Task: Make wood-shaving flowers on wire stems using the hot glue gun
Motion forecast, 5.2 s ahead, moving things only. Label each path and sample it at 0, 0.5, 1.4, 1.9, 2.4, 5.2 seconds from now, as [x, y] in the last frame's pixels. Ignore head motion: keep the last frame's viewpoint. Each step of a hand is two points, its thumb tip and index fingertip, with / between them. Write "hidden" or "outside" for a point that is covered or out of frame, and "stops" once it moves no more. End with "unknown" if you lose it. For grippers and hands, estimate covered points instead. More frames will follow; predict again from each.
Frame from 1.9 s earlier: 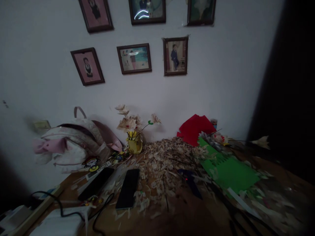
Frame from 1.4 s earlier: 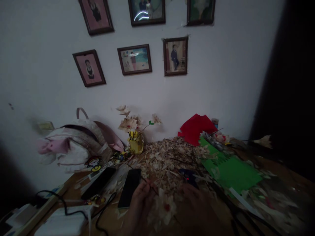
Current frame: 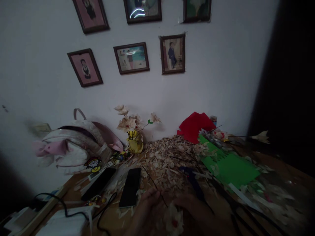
right hand: [183, 210]/[175, 203] [175, 202]/[174, 212] [177, 201]/[172, 206] [176, 202]/[173, 208] [177, 207]/[175, 210] [176, 211]/[175, 212]

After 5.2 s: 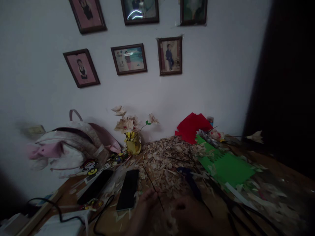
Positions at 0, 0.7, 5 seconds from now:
wood-shaving flower on wire stem: [168, 220] [168, 218] [161, 205]
left hand: [159, 194]/[159, 192] [158, 194]/[158, 193] [165, 203]/[164, 198]

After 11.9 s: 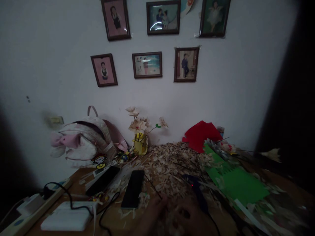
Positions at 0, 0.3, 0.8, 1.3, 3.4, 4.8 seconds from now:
wood-shaving flower on wire stem: [170, 210] [170, 211] [168, 213] [146, 173] [148, 174] [154, 183]
left hand: [170, 198]/[171, 204] [170, 198]/[173, 202] [159, 187]/[159, 197] [135, 173]/[138, 176] [138, 174]/[140, 177] [146, 180]/[148, 185]

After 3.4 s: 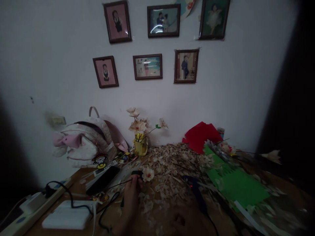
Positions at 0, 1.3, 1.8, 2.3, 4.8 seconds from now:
wood-shaving flower on wire stem: [147, 174] [153, 183] [152, 181] [157, 186] [177, 203]
left hand: [137, 174]/[139, 177] [145, 180]/[147, 185] [140, 177]/[142, 182] [148, 180]/[146, 184] [171, 200]/[166, 205]

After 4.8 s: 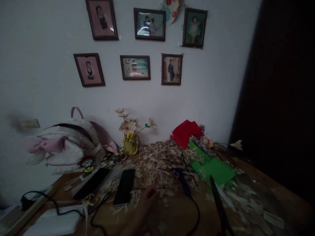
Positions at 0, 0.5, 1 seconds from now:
blue hot glue gun: [182, 178] [175, 181] [167, 184]
left hand: [161, 190]/[157, 196] [157, 187]/[157, 192] [154, 187]/[154, 187]

